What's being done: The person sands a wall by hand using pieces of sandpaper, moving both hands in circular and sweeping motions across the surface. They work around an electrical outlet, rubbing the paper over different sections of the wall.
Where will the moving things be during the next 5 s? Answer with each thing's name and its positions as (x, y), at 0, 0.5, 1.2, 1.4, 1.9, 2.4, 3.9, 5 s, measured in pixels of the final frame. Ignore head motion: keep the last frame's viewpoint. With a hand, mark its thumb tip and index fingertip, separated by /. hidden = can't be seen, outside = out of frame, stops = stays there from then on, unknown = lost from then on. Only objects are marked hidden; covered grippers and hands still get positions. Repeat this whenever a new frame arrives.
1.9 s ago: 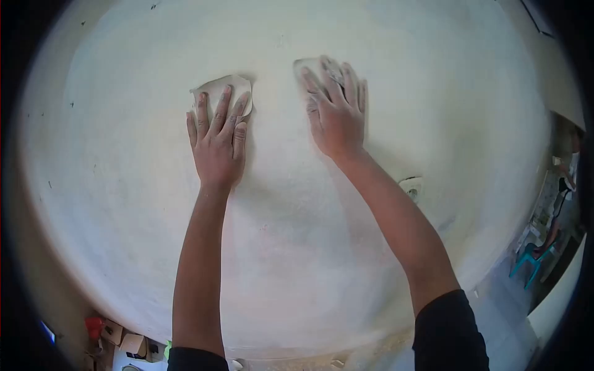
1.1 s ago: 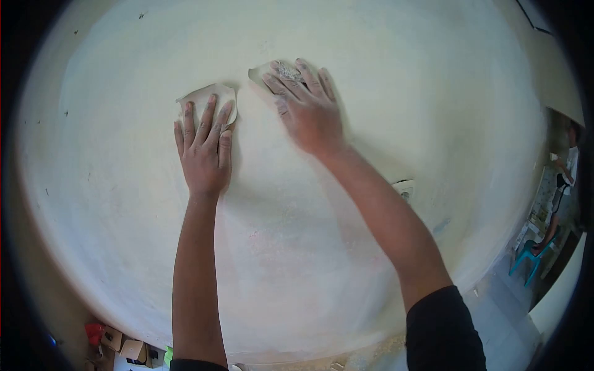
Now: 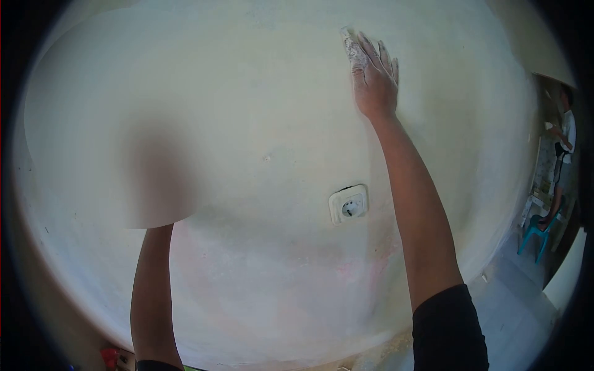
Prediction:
pale sandpaper sheet: hidden (299, 30) (328, 34) (312, 57) (247, 136) (165, 151) (166, 146) (469, 100)
crumpled sandpaper piece: (355, 49) (359, 46) (440, 50) (410, 53) (385, 80) (283, 120) (406, 105) (507, 118)
left hand: (166, 148)/(166, 125) (314, 53)/(310, 31) (345, 58)/(339, 39) (327, 82)/(323, 62) (261, 156)/(257, 134) (177, 172)/(177, 149) (182, 166)/(180, 140) (470, 141)/(479, 102)
right hand: (356, 63)/(358, 41) (362, 59)/(363, 35) (433, 56)/(430, 40) (409, 62)/(409, 43) (376, 92)/(371, 67) (281, 133)/(263, 113) (402, 115)/(402, 93) (501, 128)/(504, 106)

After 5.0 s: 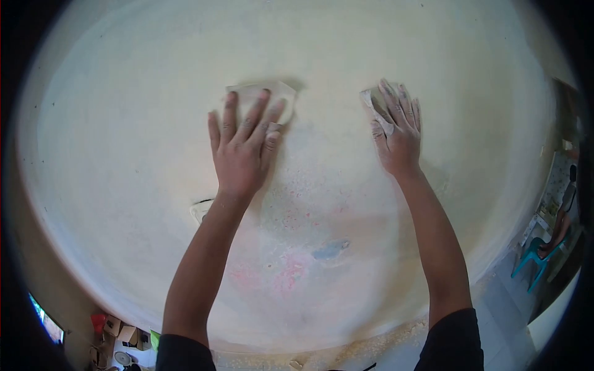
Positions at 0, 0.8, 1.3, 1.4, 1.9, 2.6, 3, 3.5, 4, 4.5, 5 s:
pale sandpaper sheet: (263, 104) (292, 221) (215, 249) (227, 250) (162, 240) (155, 243) (186, 245) (204, 253) (163, 249) (143, 246) (145, 245)
crumpled sandpaper piece: (381, 107) (390, 160) (307, 226) (268, 243) (257, 244) (242, 250) (274, 241) (314, 241) (302, 232) (243, 245) (256, 240)
left hand: (275, 132)/(278, 102) (300, 237)/(297, 215) (230, 257)/(214, 245) (239, 260)/(228, 244) (170, 245)/(163, 233) (162, 250)/(156, 238) (199, 252)/(188, 237) (218, 255)/(206, 245) (172, 253)/(164, 243) (152, 254)/(143, 242) (153, 252)/(145, 241)
right hand: (374, 118)/(369, 94) (374, 169)/(379, 147) (292, 229)/(295, 213) (262, 251)/(263, 234) (245, 251)/(247, 238) (241, 255)/(250, 241) (262, 249)/(266, 236) (302, 250)/(300, 238) (287, 245)/(294, 228) (231, 254)/(235, 243) (255, 250)/(256, 235)

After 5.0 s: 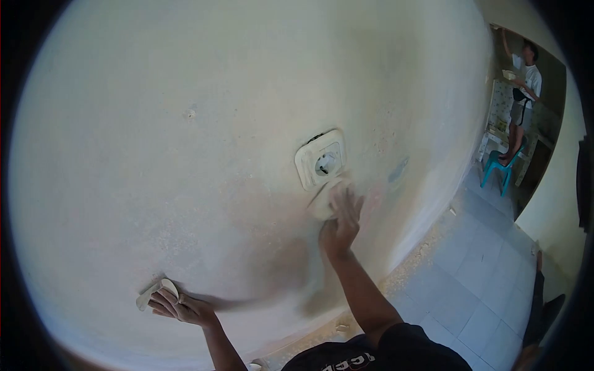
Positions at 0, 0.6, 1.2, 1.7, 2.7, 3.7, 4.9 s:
pale sandpaper sheet: (158, 293) (194, 285) (239, 261) (297, 235) (124, 291) (86, 288) (43, 240)
crumpled sandpaper piece: (330, 198) (347, 193) (394, 168) (392, 168) (308, 209) (158, 187) (135, 77)
left hand: (177, 298)/(153, 288) (219, 284)/(187, 279) (263, 255)/(241, 252) (306, 234)/(295, 227) (138, 290)/(126, 281) (93, 284)/(79, 280) (55, 236)/(38, 218)
right hand: (333, 211)/(329, 192) (355, 200)/(348, 184) (392, 179)/(389, 165) (392, 178)/(384, 167) (306, 228)/(297, 209) (156, 209)/(140, 174) (131, 108)/(105, 58)

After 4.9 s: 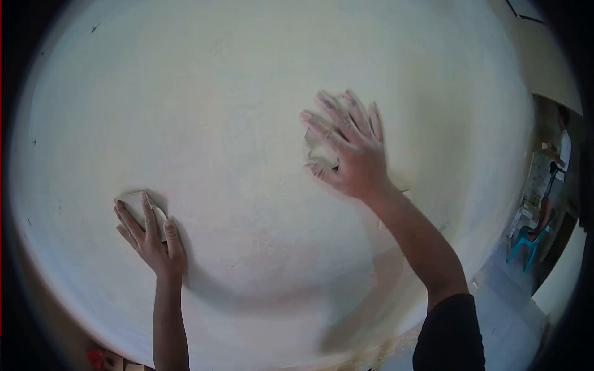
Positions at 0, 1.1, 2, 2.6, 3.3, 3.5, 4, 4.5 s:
pale sandpaper sheet: (143, 215) (428, 112) (456, 122) (457, 147) (486, 82) (490, 95) (488, 96) (468, 83)
crumpled sandpaper piece: (327, 144) (459, 157) (487, 141) (483, 170) (499, 104) (499, 116) (504, 122) (500, 125)
left hand: (166, 219)/(143, 193) (430, 132)/(431, 106) (458, 145)/(463, 116) (457, 160)/(461, 140) (486, 93)/(487, 81) (491, 107)/(491, 94) (488, 107)/(487, 95) (469, 98)/(463, 80)
right hand: (310, 159)/(305, 116) (450, 172)/(452, 148) (476, 142)/(486, 125) (477, 174)/(481, 155) (494, 106)/(501, 92) (493, 119)/(500, 103) (497, 124)/(505, 111) (492, 126)/(501, 113)

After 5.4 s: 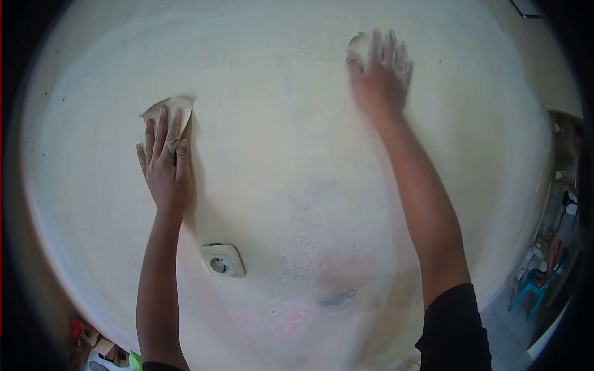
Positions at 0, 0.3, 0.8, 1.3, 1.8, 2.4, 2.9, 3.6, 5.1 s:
pale sandpaper sheet: (168, 120) (165, 123) (165, 119) (232, 111) (312, 143) (361, 136) (355, 87) (349, 128) (104, 211)
crumpled sandpaper piece: (366, 54) (297, 19) (361, 16) (368, 15) (423, 39) (472, 66) (473, 92) (435, 169) (324, 263)
left hand: (181, 139)/(177, 113) (179, 142)/(177, 116) (178, 139)/(174, 113) (246, 135)/(247, 106) (327, 169)/(325, 138) (373, 161)/(372, 132) (369, 113)/(363, 83) (363, 156)/(353, 124) (114, 228)/(109, 205)
right hand: (348, 55)/(377, 30) (284, 26)/outside (345, 15)/outside (353, 15)/outside (427, 41)/(427, 23) (461, 67)/(468, 52) (462, 93)/(476, 77) (426, 178)/(440, 143) (315, 266)/(325, 236)

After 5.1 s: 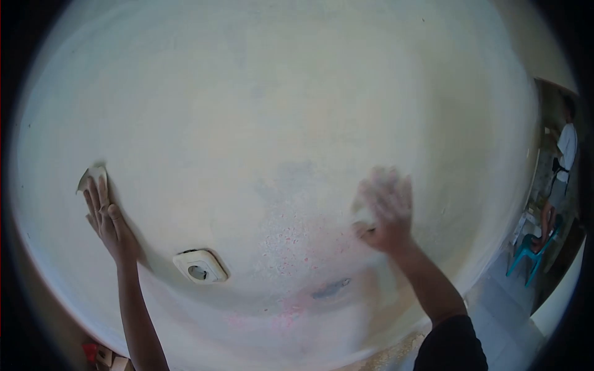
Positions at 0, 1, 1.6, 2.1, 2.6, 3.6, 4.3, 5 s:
pale sandpaper sheet: (95, 185) (337, 252) (398, 249) (421, 238) (474, 172) (496, 118) (503, 133) (512, 81)
crumpled sandpaper piece: (371, 206) (481, 183) (471, 211) (485, 207) (501, 180) (513, 134) (514, 123) (517, 119)
left hand: (109, 204)/(101, 178) (365, 253)/(328, 245) (415, 250)/(388, 244) (435, 239)/(410, 237) (478, 179)/(469, 167) (497, 129)/(493, 115) (505, 144)/(501, 131) (512, 90)/(512, 81)
right hand: (359, 213)/(372, 174) (477, 187)/(483, 172) (465, 216)/(472, 201) (479, 210)/(486, 194) (497, 185)/(500, 169) (508, 137)/(515, 121) (511, 125)/(516, 109) (512, 117)/(519, 108)

